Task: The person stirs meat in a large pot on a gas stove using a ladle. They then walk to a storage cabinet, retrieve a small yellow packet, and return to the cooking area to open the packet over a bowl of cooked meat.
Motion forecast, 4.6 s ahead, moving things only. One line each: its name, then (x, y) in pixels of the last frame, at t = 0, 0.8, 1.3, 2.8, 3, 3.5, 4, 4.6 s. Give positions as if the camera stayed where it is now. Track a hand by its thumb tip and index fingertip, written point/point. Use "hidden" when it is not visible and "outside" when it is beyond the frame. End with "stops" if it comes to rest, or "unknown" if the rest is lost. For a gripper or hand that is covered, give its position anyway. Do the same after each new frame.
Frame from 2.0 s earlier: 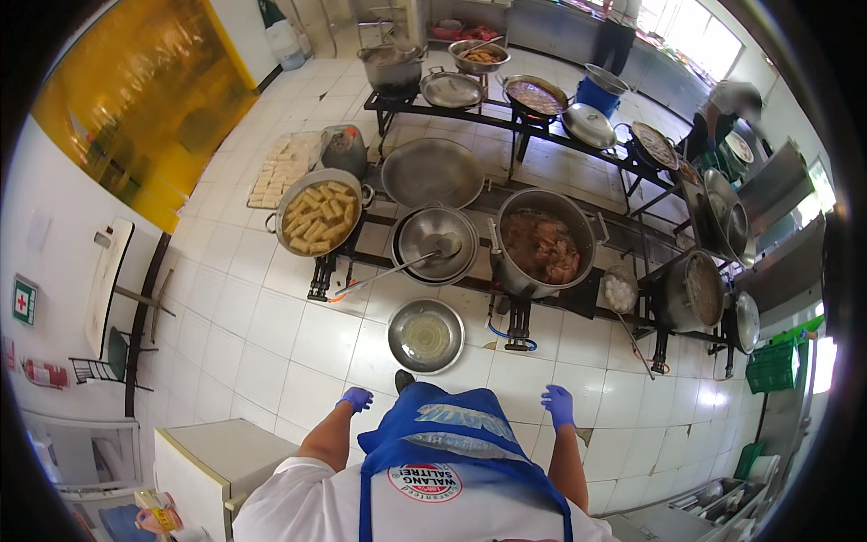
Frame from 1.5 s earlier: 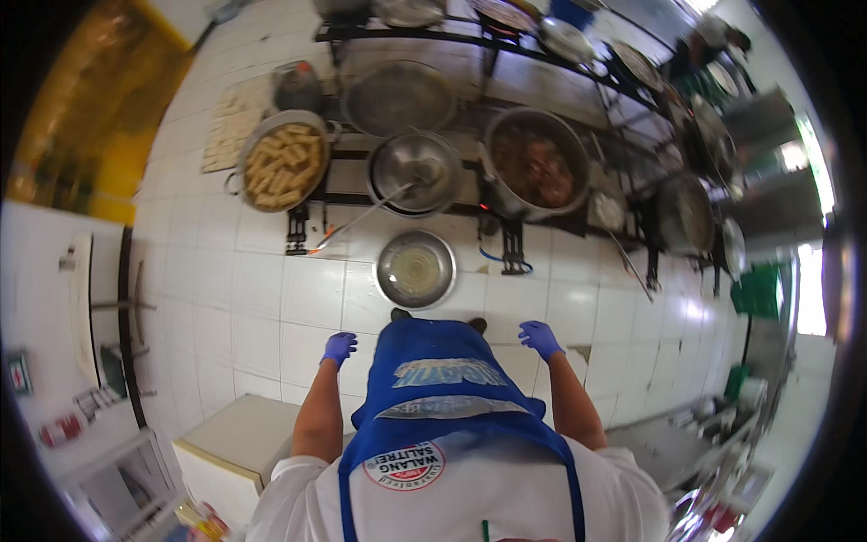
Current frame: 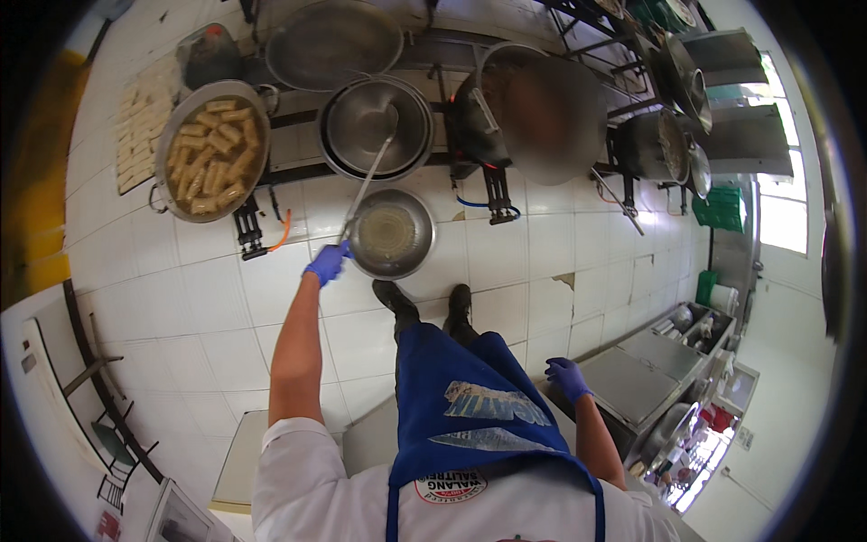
long-handled metal ladle: (367, 183) (491, 84) (567, 153) (568, 144) (562, 146) (562, 111) (577, 115) (591, 155)
left hand: (348, 244)/(349, 256) (422, 291)/(408, 271) (366, 347)/(369, 346) (351, 355)/(352, 350) (358, 365)/(361, 360) (379, 391)/(381, 385) (431, 413)/(434, 407) (398, 396)/(401, 389)
right hand: (550, 364)/(546, 363) (535, 202)/(537, 173) (594, 222)/(599, 199) (592, 182)/(584, 171) (589, 195)/(589, 173) (579, 151)/(575, 140) (599, 136)/(600, 133) (623, 181)/(616, 172)

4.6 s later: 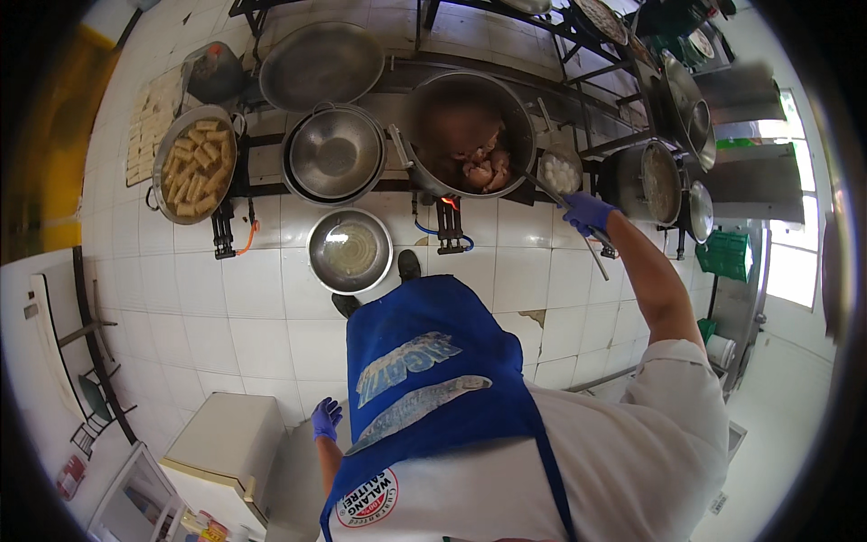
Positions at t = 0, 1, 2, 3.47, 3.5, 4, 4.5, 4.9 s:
long-handled metal ladle: (545, 190) (544, 215) (514, 184) (488, 134) (491, 125) (515, 138) (532, 146) (542, 154)
left hand: (323, 399)/(329, 395) (291, 384)/(298, 381) (313, 383)/(319, 380) (329, 410)/(334, 407) (331, 411)/(336, 408) (324, 388)/(329, 385) (312, 362)/(316, 359) (313, 373)/(320, 370)
right hand: (565, 220)/(561, 210) (560, 274)/(562, 249) (516, 211)/(512, 205) (502, 138)/(502, 138) (505, 133)/(505, 133) (524, 147)/(524, 151) (547, 166)/(549, 171) (572, 167)/(574, 165)

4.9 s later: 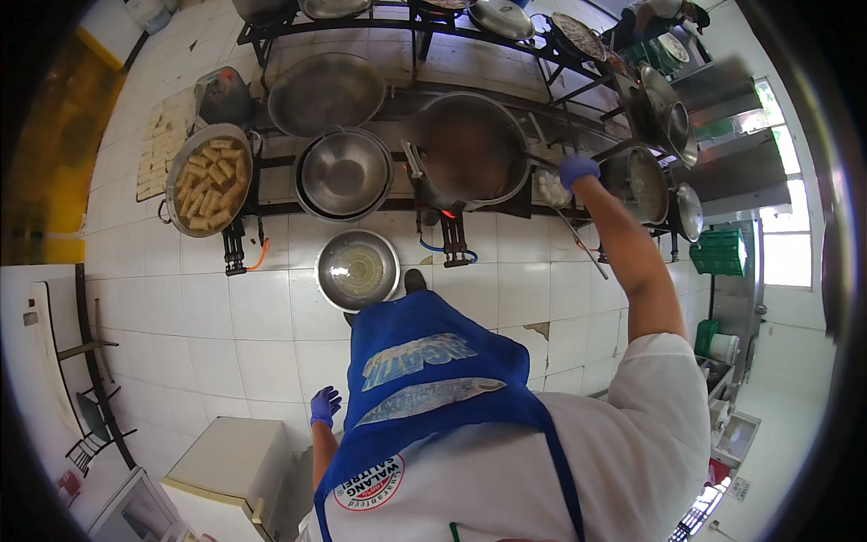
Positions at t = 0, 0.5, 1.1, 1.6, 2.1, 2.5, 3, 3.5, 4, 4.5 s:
long-handled metal ladle: (536, 160) (466, 126) (517, 191) (511, 197) (521, 196) (528, 198) (533, 196) (534, 202) (534, 212) (532, 196)
left hand: (325, 386)/(332, 384) (306, 418)/(310, 414) (335, 434)/(342, 430) (358, 421)/(365, 418) (353, 406)/(357, 404) (353, 408)/(361, 407) (330, 402)/(332, 399) (327, 397)/(330, 395) (310, 390)/(313, 389) (314, 389)/(316, 387)
right hand: (564, 169)/(566, 168) (482, 133)/(483, 126) (529, 193)/(532, 191) (512, 203)/(519, 207) (531, 208)/(540, 213) (543, 218)/(552, 221) (555, 226)/(562, 227) (557, 238)/(564, 239) (553, 250)/(561, 253) (557, 234)/(560, 236)

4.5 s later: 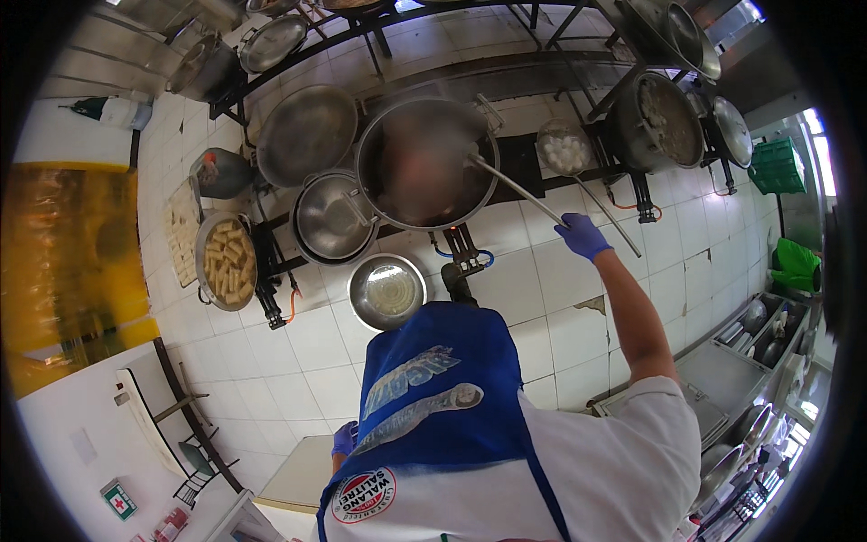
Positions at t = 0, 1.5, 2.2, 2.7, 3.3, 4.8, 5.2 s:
long-handled metal ladle: (518, 188) (517, 167) (491, 147) (421, 139) (449, 140) (450, 153) (438, 196)
left hand: (348, 420)/(352, 417) (374, 414)/(381, 410) (382, 401)/(388, 396) (415, 428)/(419, 422) (409, 424)/(416, 418) (406, 424)/(412, 418) (380, 416)/(385, 409)
right hand: (556, 227)/(563, 226) (534, 171)/(543, 166) (530, 166)/(532, 165) (435, 144)/(440, 140) (449, 138)/(451, 135) (481, 155)/(487, 153) (449, 185)/(454, 179)

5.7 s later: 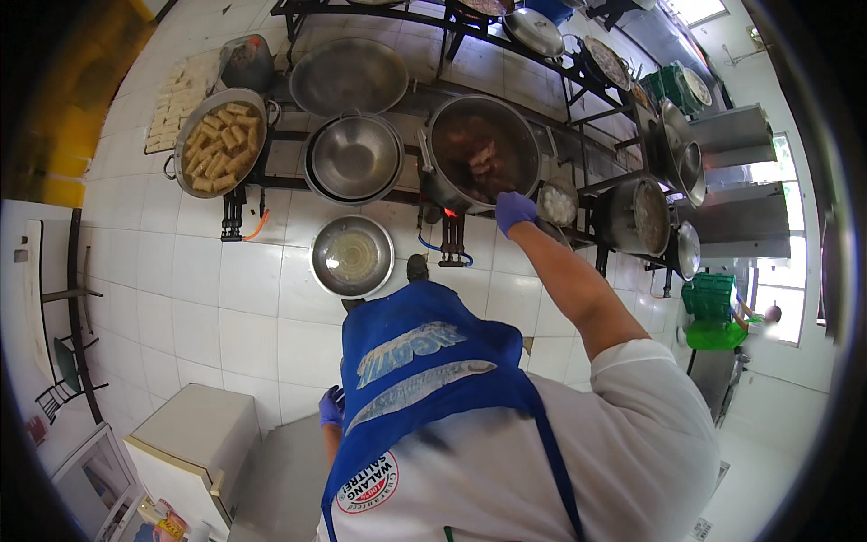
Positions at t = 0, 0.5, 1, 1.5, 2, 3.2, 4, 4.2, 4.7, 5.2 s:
long-handled metal ladle: (497, 205) (502, 184) (542, 123) (531, 206) (513, 212) (527, 218) (504, 209) (508, 208) (563, 211) (542, 207)
left hand: (332, 388)/(338, 381) (309, 398)/(314, 393) (339, 402)/(344, 397) (366, 420)/(372, 416) (353, 415)/(356, 412) (331, 397)/(330, 391) (263, 361)/(268, 360) (264, 366)/(269, 366) (304, 367)/(310, 367) (320, 377)/(327, 375)
right hand: (503, 203)/(504, 206) (501, 186)/(505, 189) (543, 116)/(546, 110) (533, 218)/(538, 223) (512, 213)/(518, 221) (539, 242)/(547, 257) (509, 230)/(512, 241) (509, 235)/(515, 244) (576, 243)/(578, 246) (560, 217)/(563, 218)

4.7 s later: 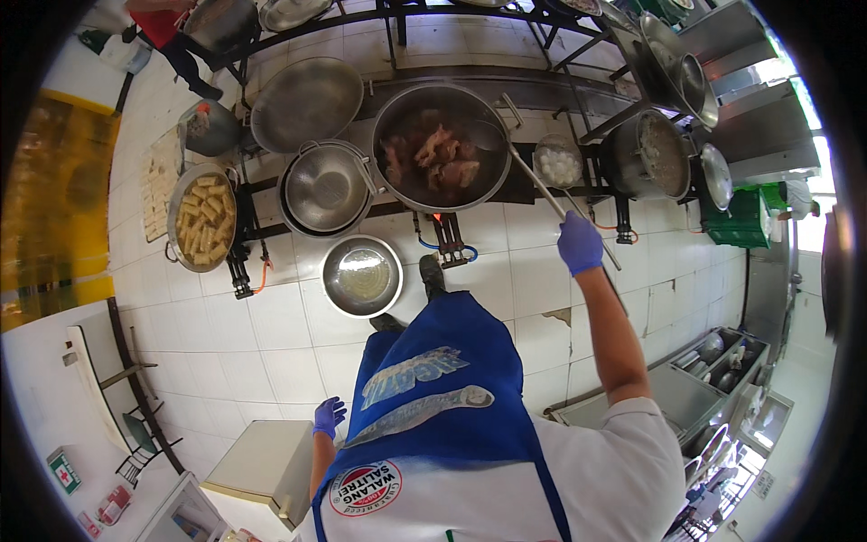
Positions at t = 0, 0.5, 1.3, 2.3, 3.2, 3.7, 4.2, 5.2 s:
long-handled metal ladle: (542, 188) (520, 187) (504, 215) (509, 234) (526, 207) (509, 217) (470, 201) (511, 233)
left hand: (331, 398)/(338, 396) (349, 403)/(357, 398) (337, 400)/(344, 396) (469, 277)/(475, 256) (565, 233)/(556, 238) (538, 249)/(531, 250) (500, 243)/(496, 243) (555, 273)/(537, 272)
right hand: (565, 223)/(568, 225) (543, 194)/(548, 193) (523, 234)/(534, 245) (543, 300)/(542, 284) (617, 266)/(605, 258) (583, 282)/(572, 272) (535, 283)/(525, 272) (587, 321)/(572, 290)

